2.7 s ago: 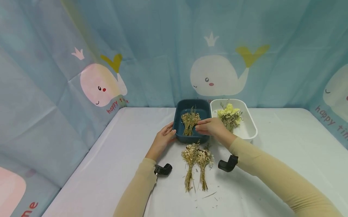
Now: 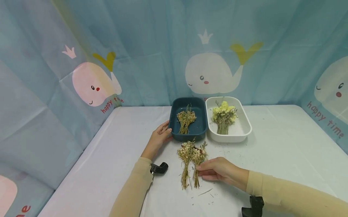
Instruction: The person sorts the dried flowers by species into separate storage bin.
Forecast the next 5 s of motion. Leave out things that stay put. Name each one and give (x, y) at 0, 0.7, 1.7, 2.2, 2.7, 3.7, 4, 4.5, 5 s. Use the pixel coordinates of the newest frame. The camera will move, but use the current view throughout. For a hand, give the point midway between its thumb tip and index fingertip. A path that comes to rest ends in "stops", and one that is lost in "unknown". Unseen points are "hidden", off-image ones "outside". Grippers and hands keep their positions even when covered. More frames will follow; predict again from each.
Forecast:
dried flower bunch with cream blossoms: (197, 165) (197, 162) (208, 158) (204, 146) (194, 130) (185, 117) (184, 118) (182, 120) (182, 122)
right hand: (194, 170) (194, 167) (205, 167) (202, 153) (192, 136) (183, 118) (182, 119) (178, 124) (179, 124)

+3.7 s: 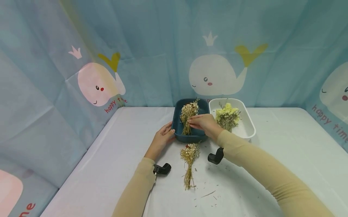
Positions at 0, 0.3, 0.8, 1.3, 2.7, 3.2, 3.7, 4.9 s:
right hand: (186, 119) (185, 120) (181, 124) (182, 125) (191, 157) (188, 165) (186, 166) (187, 168)

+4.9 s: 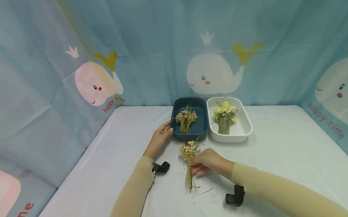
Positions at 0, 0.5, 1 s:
dried flower bunch with cream and red blossoms: (190, 161) (194, 155) (195, 130)
right hand: (185, 166) (190, 162) (191, 136)

